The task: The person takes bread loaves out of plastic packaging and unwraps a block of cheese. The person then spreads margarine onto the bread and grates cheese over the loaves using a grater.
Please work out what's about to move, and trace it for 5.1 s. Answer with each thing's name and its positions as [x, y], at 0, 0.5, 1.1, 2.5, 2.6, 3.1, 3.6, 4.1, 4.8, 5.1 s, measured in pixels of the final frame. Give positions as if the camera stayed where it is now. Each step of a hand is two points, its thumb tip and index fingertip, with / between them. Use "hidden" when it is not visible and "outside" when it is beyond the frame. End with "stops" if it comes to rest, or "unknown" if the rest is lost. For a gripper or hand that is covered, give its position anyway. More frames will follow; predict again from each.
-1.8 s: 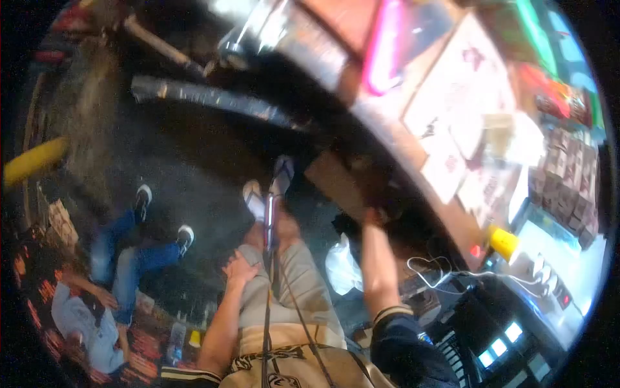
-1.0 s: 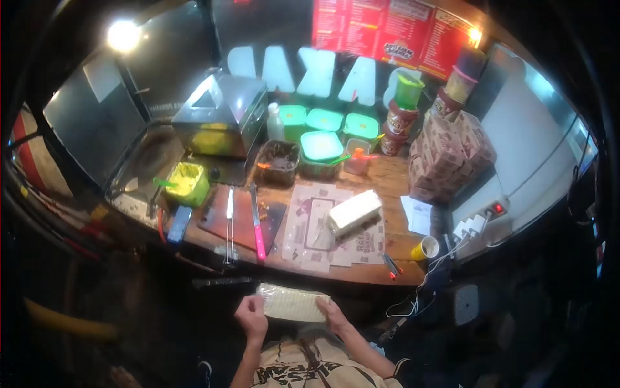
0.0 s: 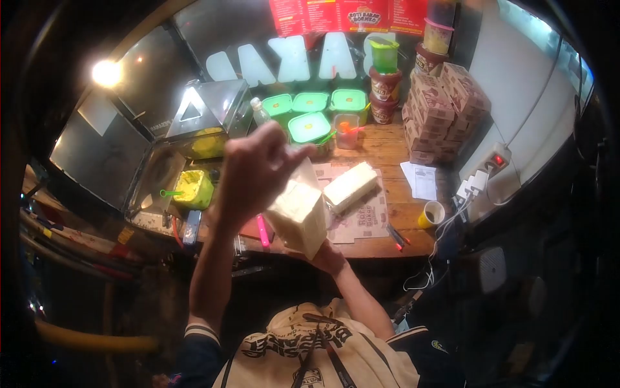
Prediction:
ridged bread loaf: [351, 186] [351, 186] [351, 186] [332, 257] [335, 257] [327, 232] [321, 231] [327, 226] [324, 206] [322, 200]
clear plastic bread bag: [298, 194] [220, 238] [230, 291] [310, 284] [314, 286] [306, 280] [303, 281] [309, 279] [302, 268] [300, 266]
clear plastic bread bag: [347, 189] [347, 189] [347, 189] [328, 247] [330, 248] [322, 223] [312, 222] [320, 215] [315, 191] [310, 181]
pens with red cap: [397, 237] [397, 237] [417, 177] [433, 178] stops
left hand: [307, 150]/[278, 158] [162, 218]/[155, 234] [187, 274]/[183, 287] [320, 220]/[319, 217] [323, 217]/[321, 221] [325, 191]/[318, 193] [334, 188]/[318, 198] [341, 191]/[324, 184] [335, 160]/[323, 163] [335, 150]/[315, 157]
right hand: [327, 236]/[300, 223] [361, 238]/[373, 225] [413, 179]/[420, 175] [363, 253]/[335, 249] [367, 249]/[339, 246] [379, 242]/[339, 232] [364, 230]/[335, 224] [377, 230]/[334, 216] [378, 233]/[326, 213] [385, 233]/[333, 207]

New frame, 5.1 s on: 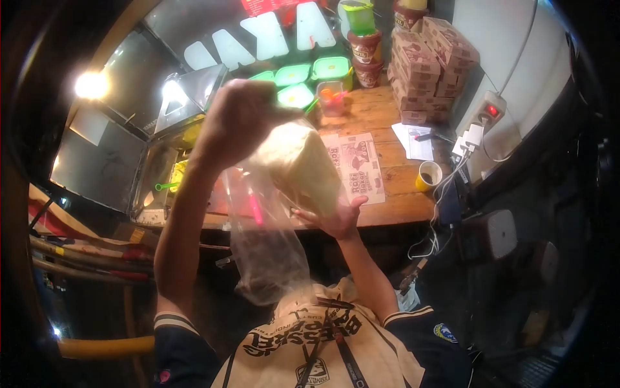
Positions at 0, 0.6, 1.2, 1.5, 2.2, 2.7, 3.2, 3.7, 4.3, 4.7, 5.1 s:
ridged bread loaf: [302, 169] [324, 173] [336, 163] stops
clear plastic bread bag: [265, 238] [202, 250] [313, 227] [243, 231] [218, 263] [211, 256] [227, 251] [248, 287] [254, 278] [220, 258] [210, 262]
clear plastic bread bag: [294, 152] [205, 110] [313, 227] [243, 231] [218, 263] [211, 256] [227, 251] [248, 287] [254, 278] [220, 258] [210, 262]
wooden drawer: hidden hidden hidden hidden [207, 247] [207, 247] [207, 247] [216, 252] [224, 259] stops
left hand: [289, 111]/[267, 121] [147, 63]/[135, 78] [263, 216]/[265, 229] [239, 242]/[228, 231] [209, 247]/[219, 253] [216, 246]/[223, 242] [192, 242]/[209, 241] [222, 267]/[222, 261] [225, 265]/[223, 259] [207, 258]/[206, 259] [208, 260]/[211, 261]
right hand: [371, 197]/[314, 175] [350, 187]/[336, 178] [309, 242]/[319, 208] [252, 228]/[250, 221] [211, 261]/[215, 258] [189, 262]/[190, 243] [226, 242]/[229, 240] [244, 279]/[254, 284] [255, 276]/[255, 275] [220, 259]/[221, 252] [212, 267]/[204, 259]

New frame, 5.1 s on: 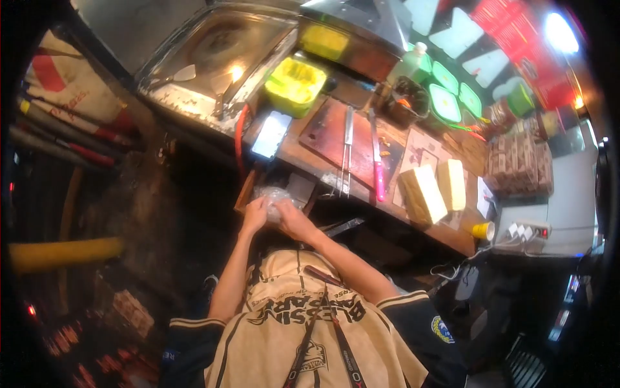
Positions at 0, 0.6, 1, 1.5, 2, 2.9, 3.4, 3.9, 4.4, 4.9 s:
left hand: [267, 202]/[269, 204] [276, 210]/[277, 213] [296, 220]/[290, 215] [406, 213]/[408, 206] [403, 205]/[408, 200] [377, 241]/[375, 237] [355, 261]/[357, 258] [378, 272]/[378, 266] [350, 285]/[350, 281] [310, 312]/[306, 309]
right hand: [282, 218]/[275, 205] [287, 215]/[288, 212] [314, 224]/[314, 217] [416, 241]/[414, 238] [423, 256]/[420, 252] [394, 241]/[391, 236] [403, 211]/[399, 207] [375, 255]/[369, 259] [367, 257]/[361, 257] [333, 231]/[329, 227]

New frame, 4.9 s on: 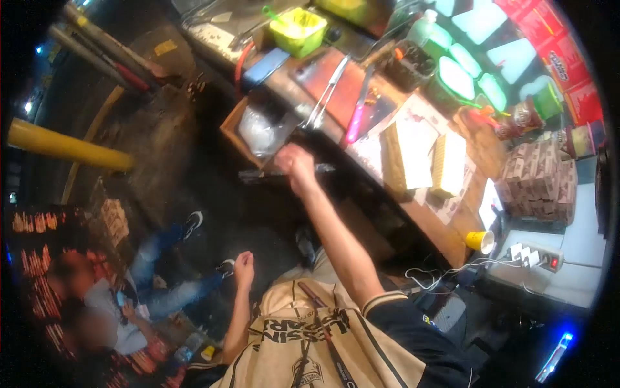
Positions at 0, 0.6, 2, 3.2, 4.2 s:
left hand: [251, 255]/[249, 251] [297, 190]/[313, 200] [372, 135]/[371, 141] unknown
right hand: [284, 152]/[282, 148] [312, 218]/[303, 199] [411, 198]/[406, 200] unknown

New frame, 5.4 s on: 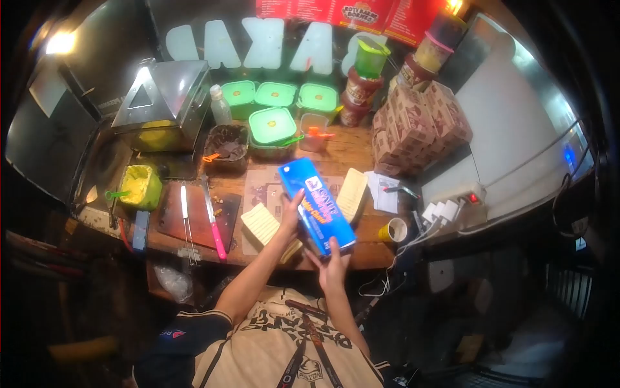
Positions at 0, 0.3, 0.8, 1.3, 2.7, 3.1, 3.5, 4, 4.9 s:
cheese block in plastic wrapper: hidden hidden hidden [317, 212] [305, 197] stops
metal scraper spatula: hidden hidden hidden hidden hidden hidden hidden [107, 203] [249, 180]
left hand: [302, 190]/[302, 185] [302, 201]/[295, 196] [311, 221]/[307, 211] [303, 225]/[295, 200] [282, 196]/[280, 198] [290, 196]/[282, 200] [155, 218]/[155, 218] [112, 220]/[105, 224] [246, 252]/[243, 231]
right hand: [333, 240]/[345, 232] [319, 249]/[346, 232] [342, 228]/[343, 224] [357, 228]/[366, 218] [331, 182]/[333, 184] [325, 191]/[330, 186] [335, 210]/[339, 204] [335, 247]/[339, 240] [234, 227]/[237, 216]

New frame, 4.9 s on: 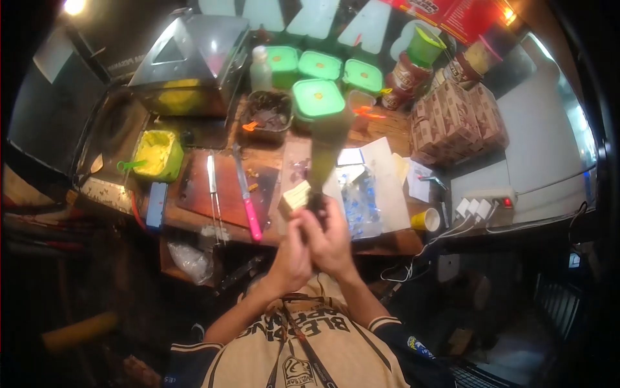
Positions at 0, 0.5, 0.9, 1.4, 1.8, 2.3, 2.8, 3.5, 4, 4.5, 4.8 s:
metal scraper spatula: [325, 160] [397, 167] [378, 164] [376, 163] [372, 169] [379, 169] [381, 172] [378, 175] [374, 178] [370, 175] [368, 173]
left hand: [317, 242]/[312, 218] [349, 185]/[337, 186] [336, 180]/[332, 184] [347, 178]/[341, 181] [342, 179]/[337, 174] [344, 174]/[333, 175] [340, 168]/[332, 171] [347, 176]/[337, 184] [351, 178]/[341, 186] [348, 177]/[342, 184] [346, 178]/[342, 183]
right hand: [305, 214]/[305, 201] [417, 177]/[412, 166] [405, 157]/[396, 151] [388, 153]/[390, 153] [383, 160]/[385, 158] [389, 164]/[390, 162] [392, 169]/[392, 164] [393, 174]/[394, 173] [381, 166]/[382, 164] [388, 176]/[389, 171] [388, 170]/[388, 166]

